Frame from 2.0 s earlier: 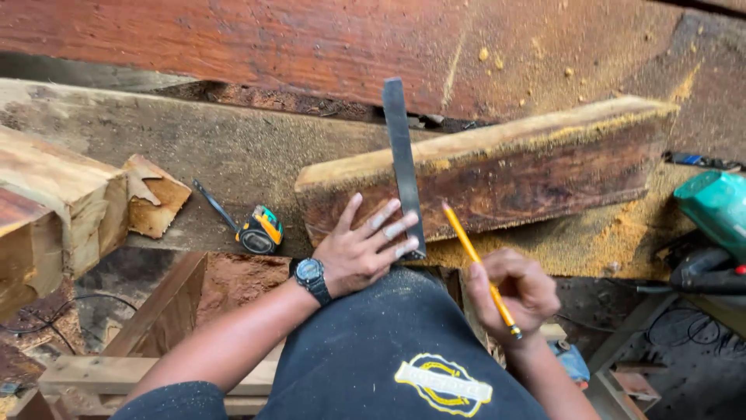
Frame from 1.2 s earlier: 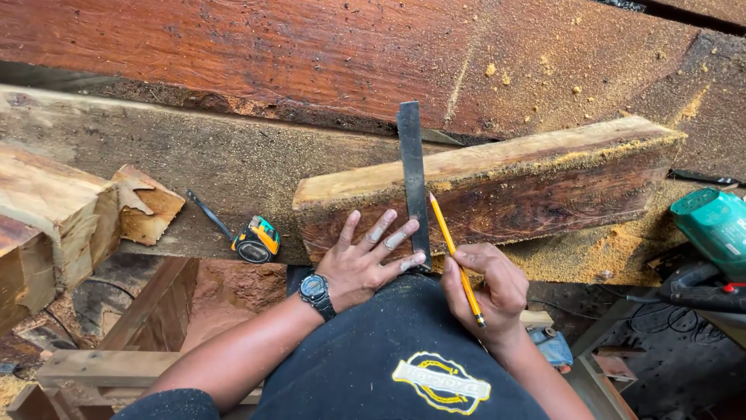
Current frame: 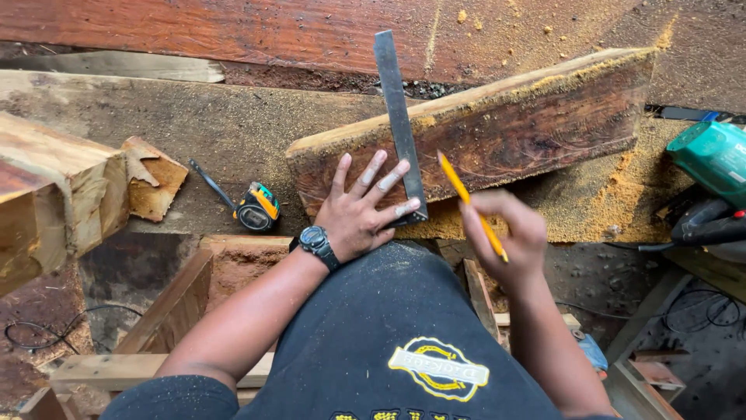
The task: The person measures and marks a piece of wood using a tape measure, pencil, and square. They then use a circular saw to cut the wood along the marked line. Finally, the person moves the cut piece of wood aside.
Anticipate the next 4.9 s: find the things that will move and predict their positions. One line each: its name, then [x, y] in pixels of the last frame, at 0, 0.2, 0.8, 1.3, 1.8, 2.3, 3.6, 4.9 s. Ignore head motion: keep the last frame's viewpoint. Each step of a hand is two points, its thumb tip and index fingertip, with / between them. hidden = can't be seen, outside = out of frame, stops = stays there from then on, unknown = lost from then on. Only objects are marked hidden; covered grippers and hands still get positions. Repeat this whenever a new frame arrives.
thick reddish-brown wood block: [476, 134] [476, 134] [476, 134] [476, 134] [476, 134] [476, 134] [487, 103] [501, 101]
metal try square: [400, 128] [402, 134] [331, 193] [200, 143] [176, 108] stops
yellow pencil: [472, 207] [439, 176] [531, 264] [346, 200] [175, 153] [188, 159] stops
left hand: [392, 225]/[422, 203] [393, 228]/[422, 204] [314, 240]/[315, 220] [261, 210]/[254, 173] [198, 171]/[191, 157] [287, 199]/[283, 185] [241, 99]/[243, 88] [239, 342]/[278, 192]
right hand: [465, 209]/[465, 208] [434, 185]/[437, 180] [522, 268]/[517, 257] [353, 241]/[345, 233] [382, 235]/[377, 214] [667, 139]/[650, 125] [682, 122]/[671, 148] outside

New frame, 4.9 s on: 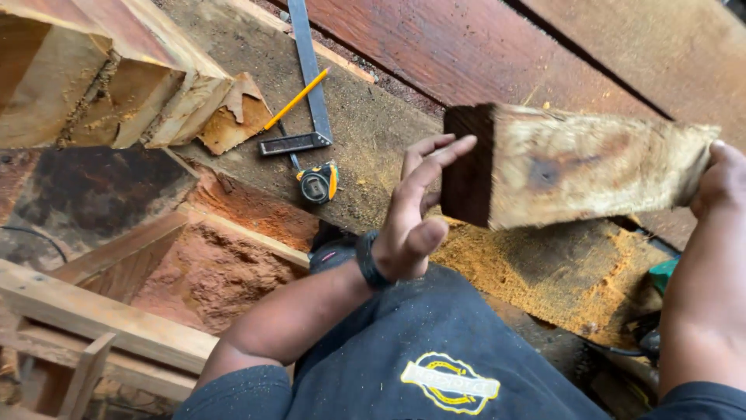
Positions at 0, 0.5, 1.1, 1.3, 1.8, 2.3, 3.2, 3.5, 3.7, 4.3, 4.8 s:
thick reddish-brown wood block: [577, 166] [594, 191] [523, 128] [516, 115] [610, 139] [534, 174] [567, 215] [693, 311] outside [615, 252] [557, 200]
left hand: [434, 222]/[460, 135] [457, 286]/[469, 142] [374, 88]/[375, 68] [376, 34]/[384, 8] outside [381, 52]/[365, 63] [523, 265]/[510, 260] [527, 295]/[516, 303] [527, 325]/[528, 329] [540, 270]/[527, 277] [464, 69]/[446, 52]
right hand: [713, 137]/[706, 144] [714, 143]/[711, 152] [682, 142]/[663, 151] [638, 181]/[630, 193] [699, 276]/[690, 260] [598, 292]/[591, 280] [671, 253]/[631, 233] outside/[713, 272] outside [683, 264]/[673, 231] [658, 227]/[626, 222]

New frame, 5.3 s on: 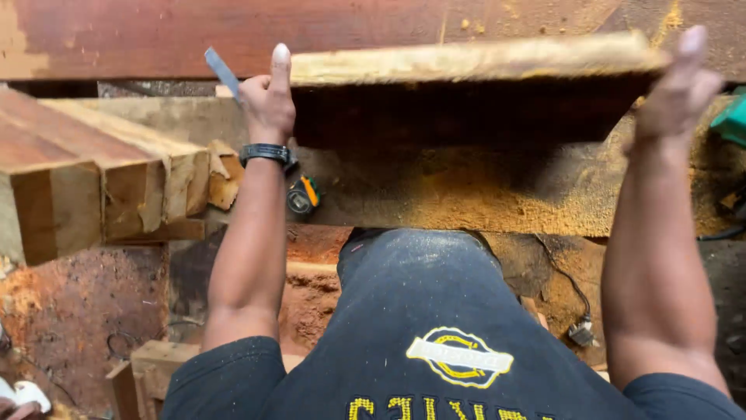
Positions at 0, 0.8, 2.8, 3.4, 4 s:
thick reddish-brown wood block: [466, 91] [512, 106] [535, 174] stops
green circular saw: [732, 131] [732, 131] outside [441, 257] [441, 250]
left hand: [284, 54]/[274, 104] [358, 207]/[342, 198] [432, 218]/[433, 126] [419, 216]/[423, 123] [427, 201]/[421, 124]
right hand: [698, 39]/[674, 57] [724, 10]/[701, 53] outside [418, 313]/[422, 309] [429, 298]/[431, 304]

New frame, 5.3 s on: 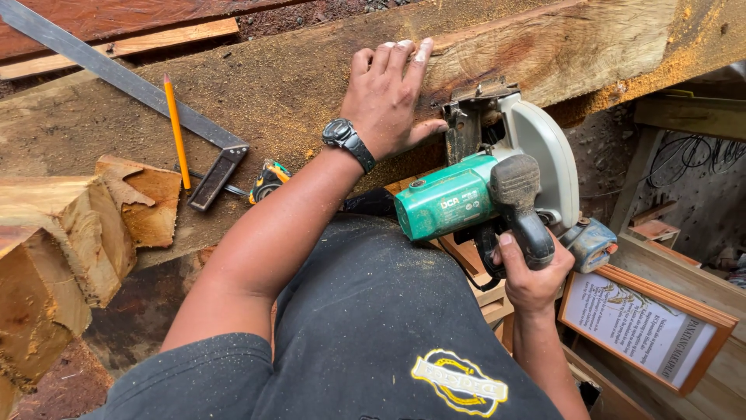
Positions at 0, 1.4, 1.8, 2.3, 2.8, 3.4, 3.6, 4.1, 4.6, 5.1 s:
green circular saw: [495, 177] [494, 160] [494, 153] [494, 143] [493, 135] [493, 127] [493, 127] [493, 121] [490, 110] [491, 91]
left hand: [447, 128]/[428, 41] [445, 114]/[427, 42] [443, 102]/[428, 46] [444, 91]/[428, 52] [442, 84]/[421, 60] [440, 73]/[423, 55] [441, 71]/[421, 58] [432, 67]/[422, 58] [433, 52]/[420, 59] [406, 15]/[404, 61]
right hand: [504, 232]/[501, 244] [505, 218]/[501, 231] [505, 213]/[502, 228] [505, 204]/[502, 219] [505, 196]/[501, 211] [503, 188]/[500, 206] [505, 188]/[500, 203] [501, 181]/[498, 203] [501, 170]/[498, 188] [502, 156]/[497, 172]

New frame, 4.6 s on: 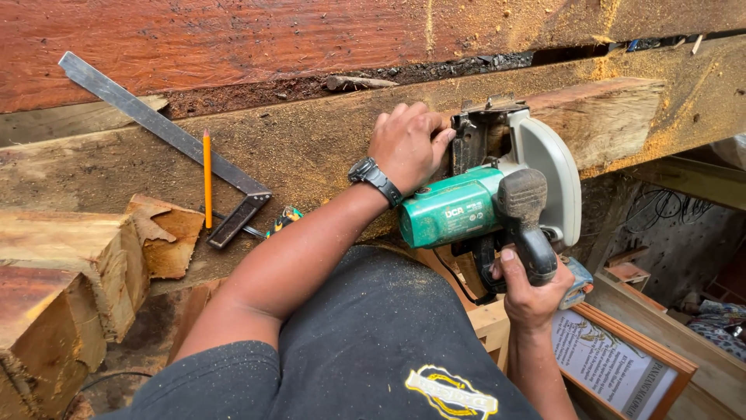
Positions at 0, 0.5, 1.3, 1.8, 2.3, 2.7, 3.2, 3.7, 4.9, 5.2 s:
thick reddish-brown wood block: [536, 126] [536, 126] [536, 126] [536, 126] [536, 126] [536, 126] [514, 166] [548, 142] [690, 109] [633, 105]
green circular saw: [499, 192] [501, 178] [502, 158] [503, 139] [507, 111] [513, 78] [697, 111] outside [740, 105] [740, 105]
left hand: [452, 134]/[439, 137] [434, 107]/[426, 140] [391, 82]/[413, 138] [384, 83]/[406, 141] [367, 88]/[399, 135] [349, 118]/[383, 157] [434, 192]/[414, 148] [536, 216]/[532, 138] outside outside
right hand: [504, 246]/[500, 262] [507, 236]/[501, 249] [509, 218]/[504, 235] [510, 204]/[508, 214] [518, 179]/[516, 173] [521, 133]/[526, 126] [718, 150]/[710, 154] outside [687, 224]/[728, 151] [686, 200]/outside

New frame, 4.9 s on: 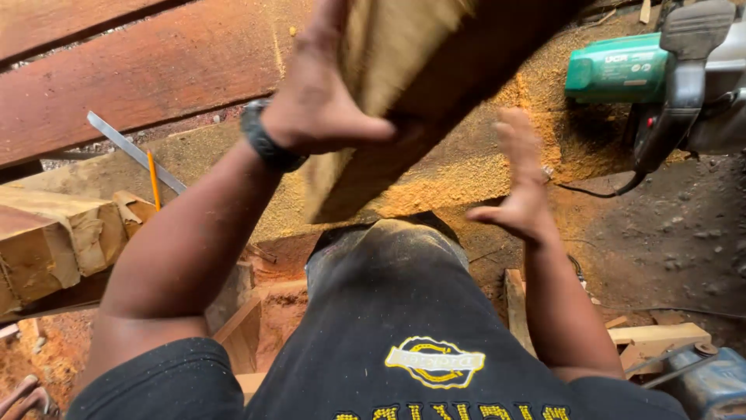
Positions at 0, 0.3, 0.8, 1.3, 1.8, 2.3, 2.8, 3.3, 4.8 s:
thick reddish-brown wood block: [414, 82] [254, 84] [343, 148] [357, 134] [356, 147] [350, 148] [344, 108] [289, 74] [228, 118]
green circular saw: [676, 82] [676, 82] [676, 82] [676, 82] [678, 71] [610, 247] [633, 264] [643, 189] [344, 102]
left hand: [401, 121]/outside [239, 137]/[216, 53] [331, 215]/[339, 214] [320, 202]/[270, 116] [317, 223]/[278, 141] [360, 209]/[335, 120] [360, 151]/[315, 50] [318, 101]/[258, 40] [263, 189]/[196, 163]
right hand: [464, 214]/[494, 122] [424, 179]/[420, 55] [445, 167]/[396, 91] [648, 131]/[685, 109] [664, 82]/[666, 104] [610, 264]/[607, 264] [629, 293]/[628, 291] [642, 252]/[642, 238] [358, 148]/[372, 149]

